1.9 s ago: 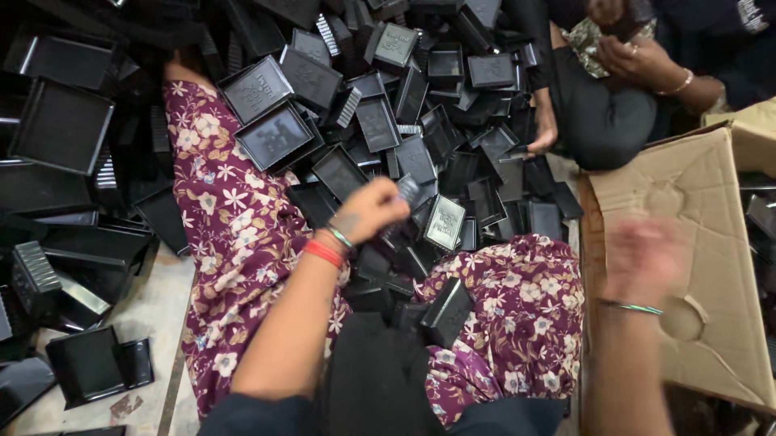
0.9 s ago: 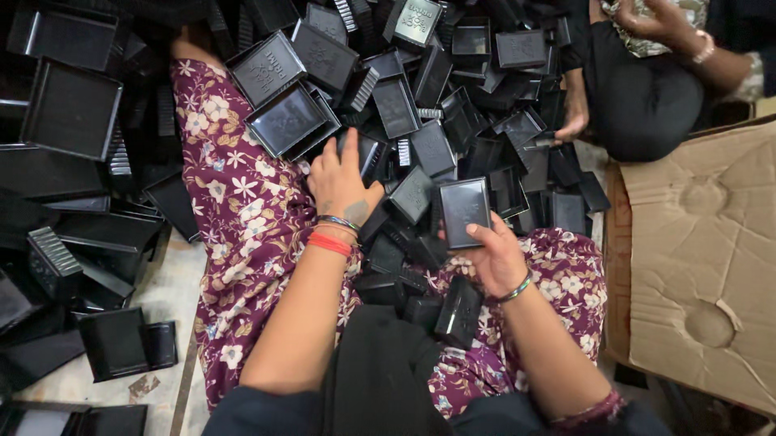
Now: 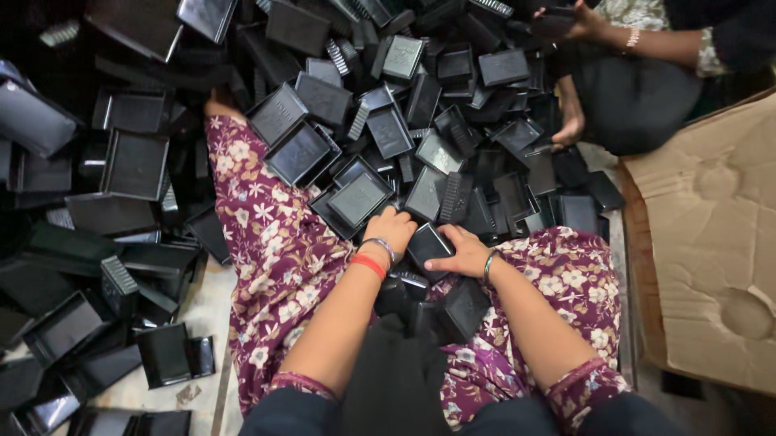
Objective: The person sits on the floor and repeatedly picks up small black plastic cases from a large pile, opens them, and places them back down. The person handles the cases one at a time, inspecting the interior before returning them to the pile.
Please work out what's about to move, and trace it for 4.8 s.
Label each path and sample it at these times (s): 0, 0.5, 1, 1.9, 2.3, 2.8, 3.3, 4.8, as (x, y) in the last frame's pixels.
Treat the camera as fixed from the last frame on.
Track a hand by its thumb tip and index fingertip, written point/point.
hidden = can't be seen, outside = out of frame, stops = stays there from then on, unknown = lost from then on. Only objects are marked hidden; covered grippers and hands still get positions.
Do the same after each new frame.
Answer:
black plastic case half: (429, 248) (490, 219) (475, 216) (475, 216) hidden hidden hidden hidden
closed black plastic case: (463, 310) (463, 310) (474, 309) (454, 344) (468, 295) hidden hidden hidden
closed black plastic case: hidden hidden (397, 317) (389, 322) (368, 239) (412, 241) hidden (605, 262)
black plastic case half: hidden (426, 206) (444, 155) stops
left hand: (403, 236)/(411, 230) (414, 197)/(399, 202) (382, 325)/(385, 288) (361, 323)/(386, 275) (377, 252)/(371, 228) (391, 263)/(386, 240) unknown
right hand: (429, 267)/(438, 229) (486, 226)/(495, 206) (491, 323)/(471, 288) (478, 373)/(423, 314) (474, 323)/(453, 247) outside (621, 252)/(633, 242) (623, 297)/(603, 252)

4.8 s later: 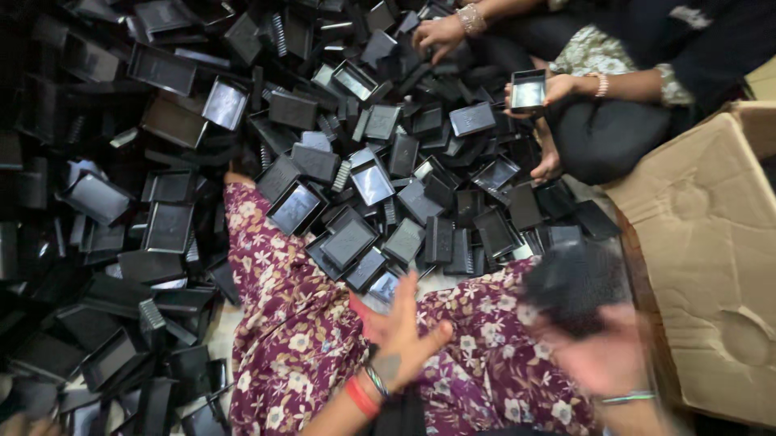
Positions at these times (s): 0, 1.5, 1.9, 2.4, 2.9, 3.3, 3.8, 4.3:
ribbed black case half: (348, 240) (360, 235) (363, 237) (361, 238) (362, 244) (361, 248) (348, 247) hidden
black plastic case: hidden hidden (429, 353) (435, 337) (442, 319) (447, 303) (458, 245) (433, 256)
left hand: (445, 327)/(406, 275) (352, 256)/(335, 235) (356, 253)/(339, 231) (361, 265)/(339, 239) (357, 261)/(346, 233) (340, 242)/(337, 236) (412, 310)/(409, 309) (366, 244)/(348, 227)
right hand: (592, 322)/(575, 278) (375, 347)/(385, 314) (430, 349)/(426, 313) (385, 356)/(405, 324) (422, 381)/(403, 361) (451, 308)/(454, 289) (457, 228)/(463, 229) (420, 247)/(454, 216)

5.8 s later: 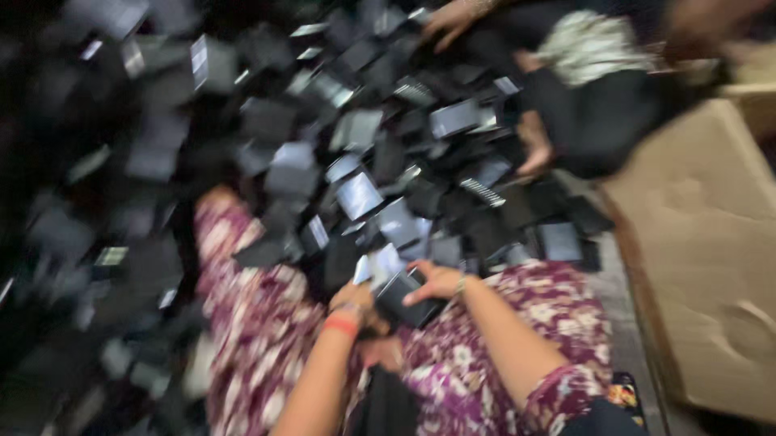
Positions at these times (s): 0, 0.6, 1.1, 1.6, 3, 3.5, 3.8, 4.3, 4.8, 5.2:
black plastic case: (410, 299) (401, 265) hidden hidden hidden hidden hidden hidden hidden hidden
black plastic case: hidden (369, 311) (357, 276) (623, 237) hidden hidden hidden hidden hidden hidden
black plastic case tray: hidden hidden hidden hidden hidden (286, 285) (301, 250) (293, 239) hidden hidden
ribbed black plastic case: hidden hidden hidden hidden hidden hidden hidden hidden (302, 234) (388, 263)
left hand: (384, 333)/(374, 289) (361, 327)/(357, 277) (370, 310)/(365, 268) (377, 283)/(360, 253) (402, 282)/(407, 259) (261, 282)/(269, 262) (284, 245)/(275, 233) (294, 240)/(285, 214) (317, 235)/(289, 220) (391, 269)/(366, 244)
right hand: (405, 304)/(409, 267) (400, 268)/(411, 242) (600, 228)/(597, 202) (627, 262)/(619, 259) (422, 284)/(414, 245) (416, 304)/(417, 269) (421, 249)/(425, 226) (409, 270)/(425, 221) (402, 263)/(417, 219) (405, 268)/(398, 245)

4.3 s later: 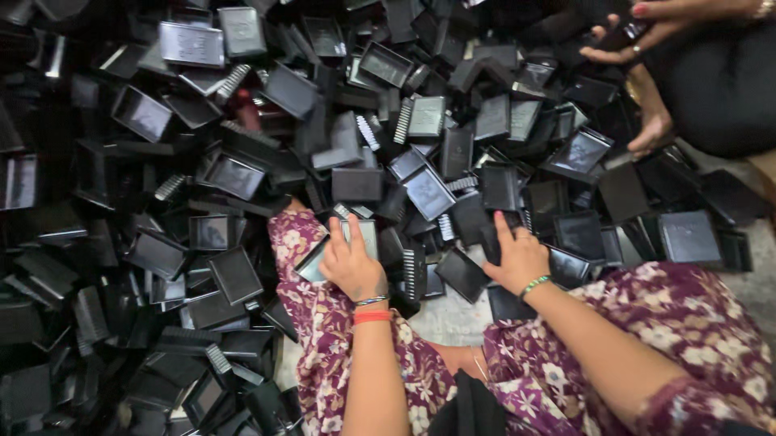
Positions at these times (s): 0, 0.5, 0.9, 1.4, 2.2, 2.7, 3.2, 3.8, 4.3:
ribbed black plastic case: hidden (369, 237) (461, 261) (467, 277) (490, 236) (540, 212) (510, 215) (526, 225) (508, 216)
left hand: (361, 239)/(350, 214) (385, 236)/(355, 224) (466, 272)/(437, 241) (473, 271)/(447, 270) (474, 281)/(472, 265) (464, 190)/(438, 170) (477, 193)/(463, 178) (474, 271)/(471, 270) (442, 179)/(437, 171)
right hand: (485, 264)/(501, 210) (477, 260)/(493, 211) (482, 267)/(472, 241) (494, 284)/(479, 263) (483, 281)/(486, 230) (546, 191)/(530, 191) (511, 199)/(504, 196) (533, 195)/(531, 194) (507, 204)/(500, 190)

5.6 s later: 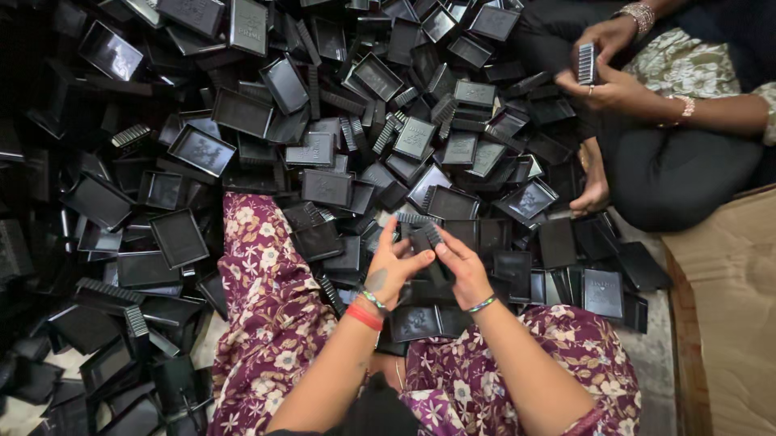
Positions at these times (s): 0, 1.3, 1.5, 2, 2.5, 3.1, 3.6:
ribbed black plastic case: (422, 242) (374, 383) stops
ribbed black case half: hidden hidden hidden hidden (433, 274) (436, 253) (418, 262)
left hand: (428, 256)/(392, 219) (358, 279)/(367, 241) (356, 257)/(346, 242) (368, 235)/(367, 232) (393, 282)/(384, 269) (403, 259)/(391, 250) (418, 270)/(389, 240)
right hand: (440, 246)/(432, 227) (424, 257)/(423, 253) (429, 258)/(435, 240) (436, 257)/(449, 234) (415, 296)/(442, 262) (438, 264)/(444, 227) (419, 297)/(412, 246)

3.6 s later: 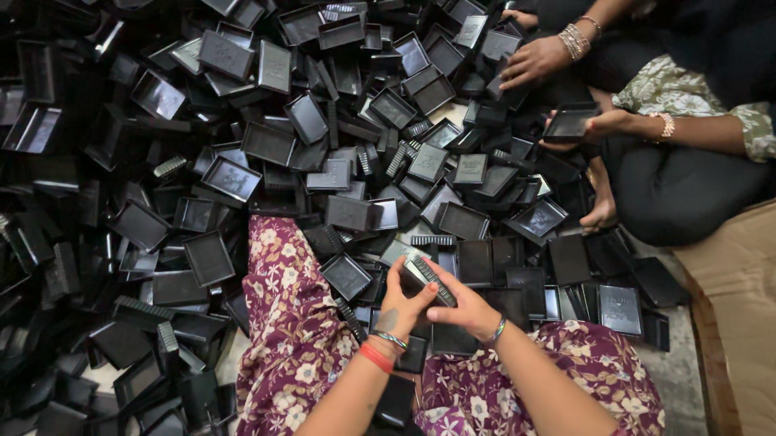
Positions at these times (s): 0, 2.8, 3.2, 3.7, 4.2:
glossy black plastic case: hidden hidden (404, 373) (419, 353) (393, 413)
left hand: (432, 288)/(404, 260) outside (412, 358)/(392, 321) (420, 355)/(414, 319) (406, 378)/(397, 374)
right hand: (433, 314)/(425, 264) outside (439, 374)/(435, 401) (434, 373)/(433, 403) (473, 347)/(463, 355)

